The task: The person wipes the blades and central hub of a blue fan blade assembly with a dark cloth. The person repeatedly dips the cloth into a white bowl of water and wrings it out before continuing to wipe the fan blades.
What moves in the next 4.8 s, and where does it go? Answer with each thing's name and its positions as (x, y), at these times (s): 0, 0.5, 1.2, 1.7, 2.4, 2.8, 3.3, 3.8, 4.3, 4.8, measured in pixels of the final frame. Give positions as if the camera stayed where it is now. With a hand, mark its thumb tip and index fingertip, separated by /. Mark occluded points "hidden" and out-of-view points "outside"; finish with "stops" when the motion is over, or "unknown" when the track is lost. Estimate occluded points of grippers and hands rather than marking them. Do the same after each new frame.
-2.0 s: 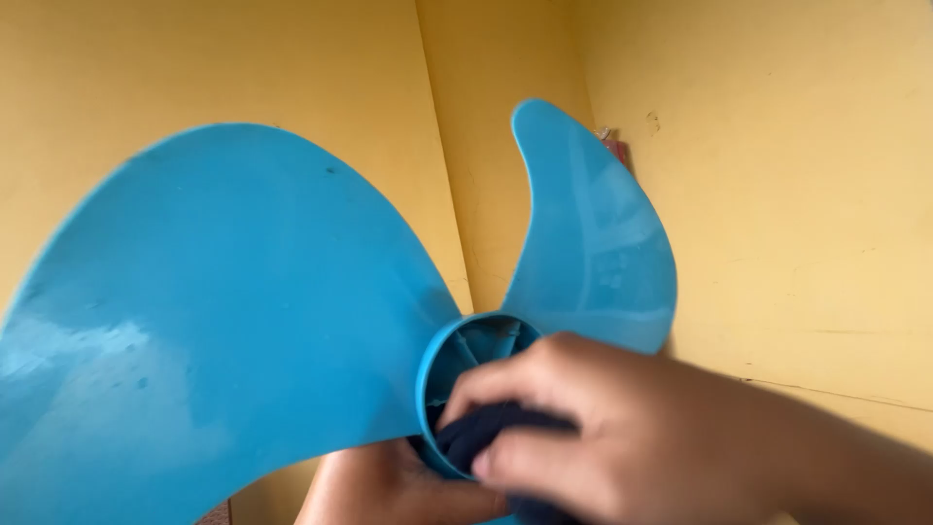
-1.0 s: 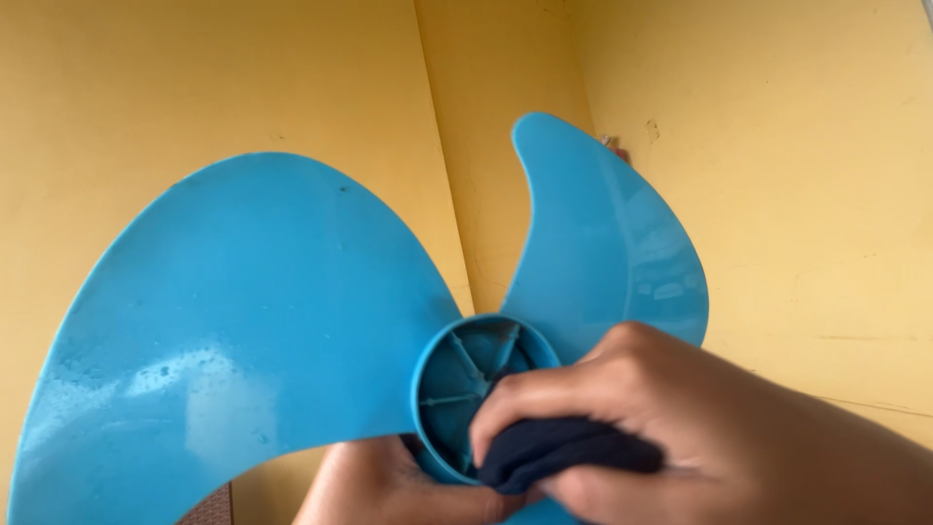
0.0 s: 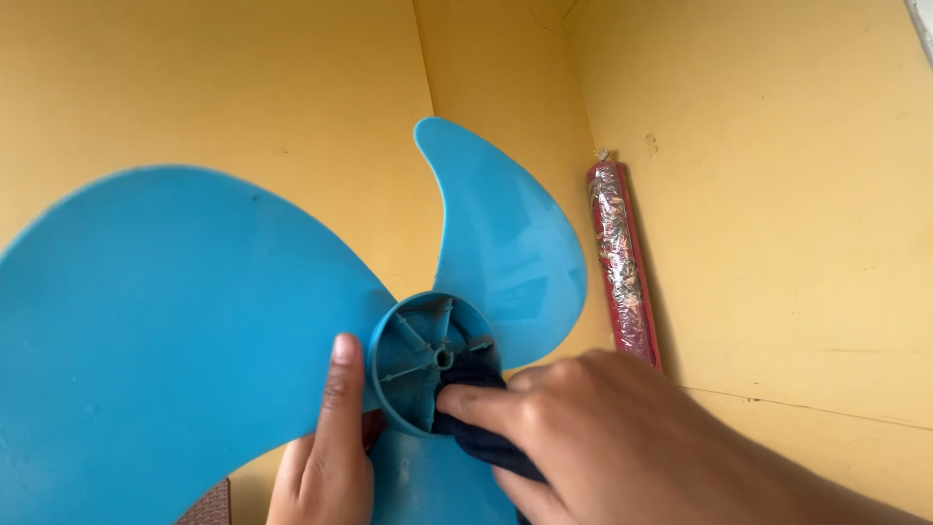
blue fan blade assembly: (440, 360) (450, 407) (464, 396) (453, 384) (450, 369) (452, 366) (428, 380) (436, 370) (450, 418) (445, 406)
dark navy cloth: (481, 420) (582, 420) (542, 453) (550, 430) (534, 375) (556, 406) (510, 404) (525, 400) (590, 454) (564, 445)
left hand: (331, 342)/(335, 346) (338, 398)/(329, 375) (344, 367)/(324, 332) (325, 354)/(357, 327) (378, 378)/(329, 325) (344, 342)/(367, 309) (320, 355)/(348, 321) (314, 350)/(366, 375) (342, 384)/(363, 359) (334, 374)/(352, 333)
right hand: (515, 463)/(447, 395) (522, 432)/(441, 414) outside/(488, 450) (616, 490)/(507, 434) (556, 418)/(496, 387) (539, 408)/(514, 400) (539, 434)/(508, 387) (543, 446)/(479, 379) (557, 449)/(496, 441) (547, 459)/(492, 453)

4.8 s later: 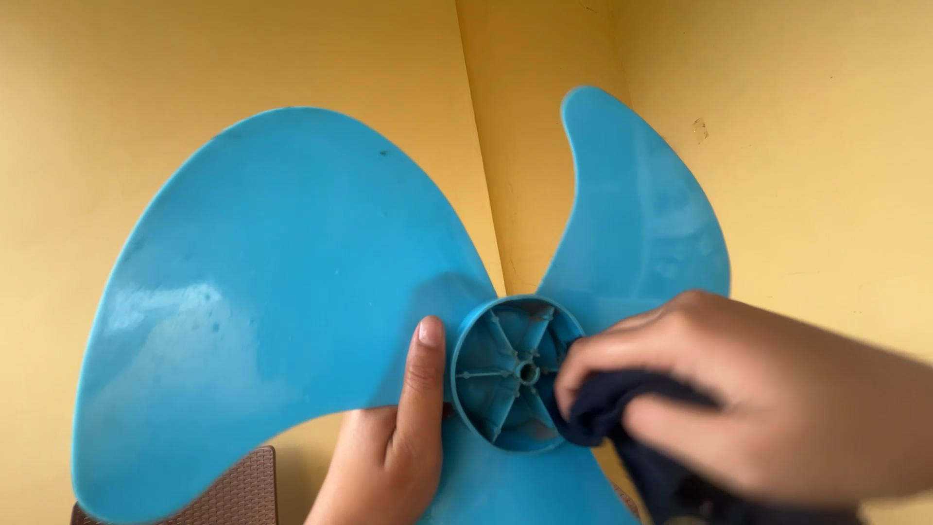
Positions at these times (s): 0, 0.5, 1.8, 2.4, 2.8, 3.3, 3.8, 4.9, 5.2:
blue fan blade assembly: (523, 373) (527, 346) (526, 362) (533, 380) (522, 365) (491, 349) (511, 333) (499, 349) (531, 394)
dark navy cloth: (641, 416) (571, 424) (582, 342) (606, 323) (558, 309) (630, 347) (681, 334) (558, 431) (567, 329)
left hand: (426, 336)/(435, 303) (441, 324)/(454, 302) (423, 324)/(444, 299) (430, 331)/(444, 307) (429, 331)/(444, 313) (383, 319)/(418, 318) (402, 296)/(446, 342) (395, 322)/(430, 343) (441, 358)/(470, 374)
right hand: (625, 427)/(568, 420) (612, 459)/(545, 385) (573, 362)/(560, 297) (592, 361)/(552, 307) (603, 347)/(531, 310) (655, 423)/(550, 375) (641, 346)/(596, 274) (604, 471)/(513, 421) (554, 338)/(519, 281)

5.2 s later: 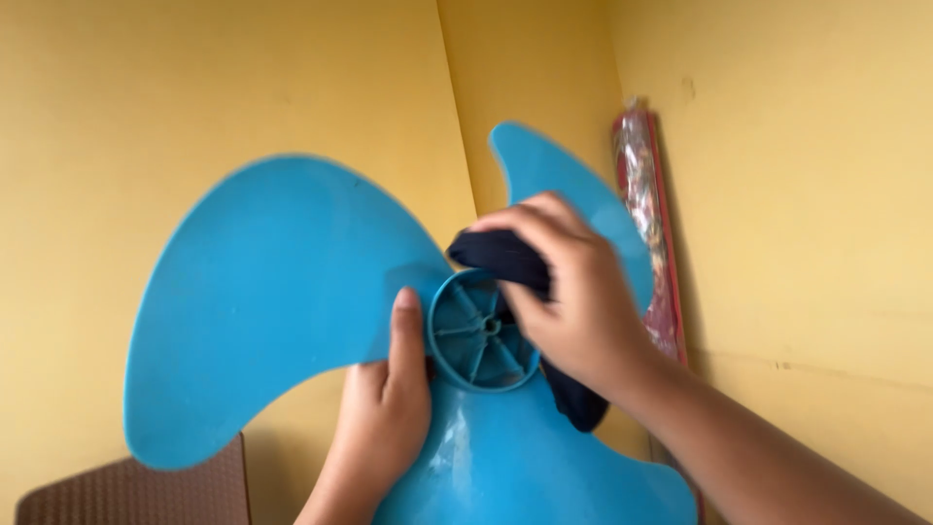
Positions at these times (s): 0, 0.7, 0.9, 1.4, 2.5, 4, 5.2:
blue fan blade assembly: (488, 330) (463, 410) (456, 435) outside outside stops
dark navy cloth: (518, 270) (458, 385) (452, 449) (483, 497) outside outside outside
left hand: (407, 300)/(434, 316) (408, 399)/(424, 402) (406, 428)/(410, 415) outside outside outside outside
right hand: (507, 279)/(474, 227) (466, 400)/(435, 360) (469, 470)/(435, 431) (485, 509)/(479, 480) outside outside outside

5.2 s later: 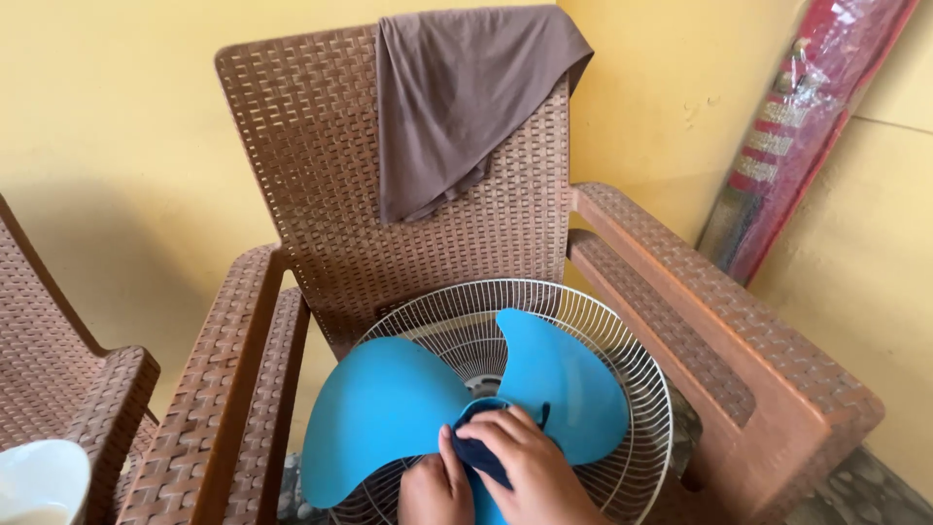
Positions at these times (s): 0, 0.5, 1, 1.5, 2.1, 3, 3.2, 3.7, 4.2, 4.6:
dark navy cloth: (481, 452) (484, 448) (475, 415) (486, 395) (477, 409) (477, 392) (462, 424) (473, 398) (531, 367) (471, 414)
left hand: (444, 428)/(456, 453) (444, 433)/(454, 468) (441, 434)/(452, 463) (442, 428)/(452, 472) stops
right hand: (465, 453)/(457, 420) (467, 460)/(456, 432) (465, 430)/(463, 405) (467, 414)/(466, 392) (468, 415)/(470, 390) (469, 404)/(469, 382) (459, 424)/(454, 402) (470, 412)/(469, 393) (512, 347)/(524, 335) (459, 416)/(462, 410)

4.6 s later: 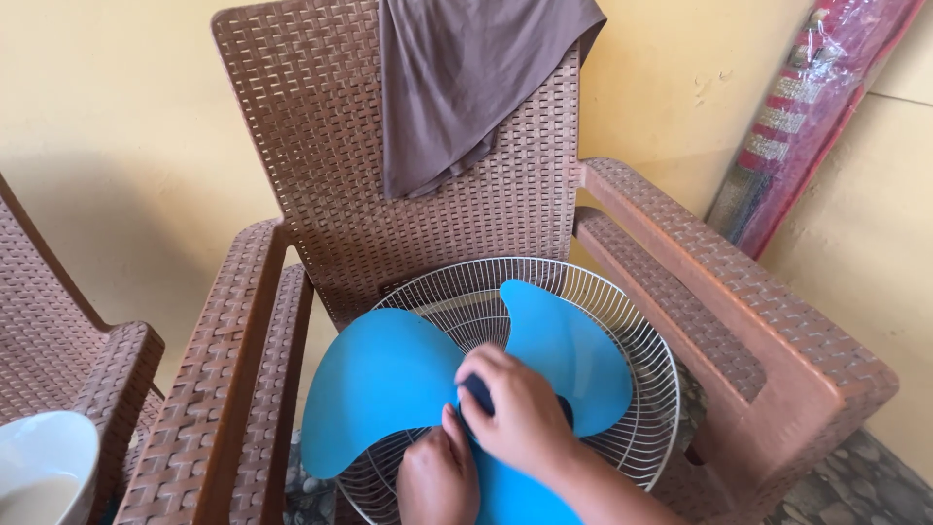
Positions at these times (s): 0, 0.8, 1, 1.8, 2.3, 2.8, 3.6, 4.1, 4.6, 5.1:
dark navy cloth: (478, 394) (522, 458) (535, 464) (557, 432) (553, 418) (549, 416) (553, 385) (559, 393) (552, 388) (566, 448)
right hand: (467, 396)/(469, 389) (504, 473)/(499, 463) (521, 481)/(507, 470) (535, 439)/(529, 425) (537, 430)/(532, 419) (537, 424)/(534, 415) (538, 402)/(530, 391) (544, 404)/(542, 390) (536, 399)/(539, 390) (544, 452)/(544, 446)

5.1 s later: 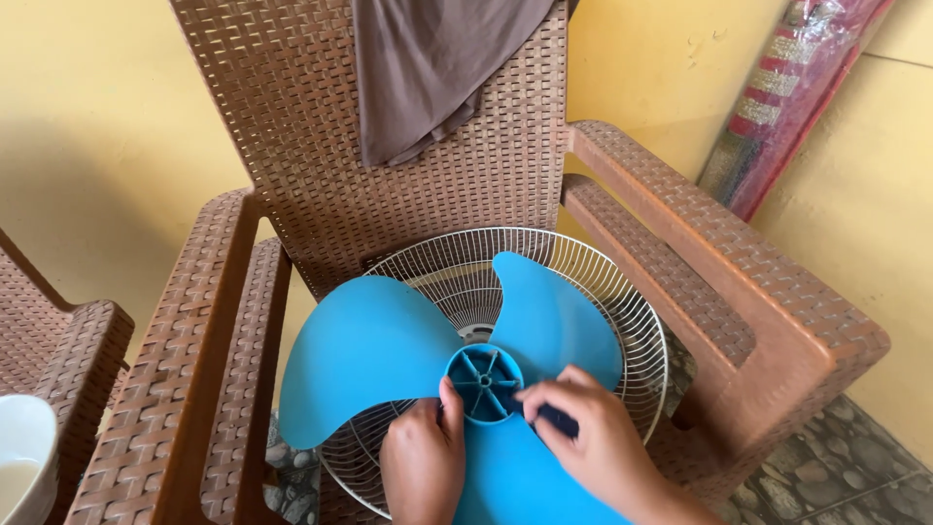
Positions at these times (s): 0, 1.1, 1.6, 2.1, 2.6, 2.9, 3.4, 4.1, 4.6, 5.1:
dark navy cloth: (554, 417) (534, 354) (535, 372) (548, 406) (542, 414) (543, 410) (536, 397) (549, 424) (539, 396) (541, 402)
right hand: (531, 422)/(532, 416) (521, 368)/(523, 364) (518, 375)/(519, 368) (524, 396)/(527, 390) (518, 413)/(519, 404) (522, 418)/(522, 414) (527, 407)/(529, 396) (525, 423)/(525, 419) (527, 407)/(528, 401) (525, 406)/(529, 404)

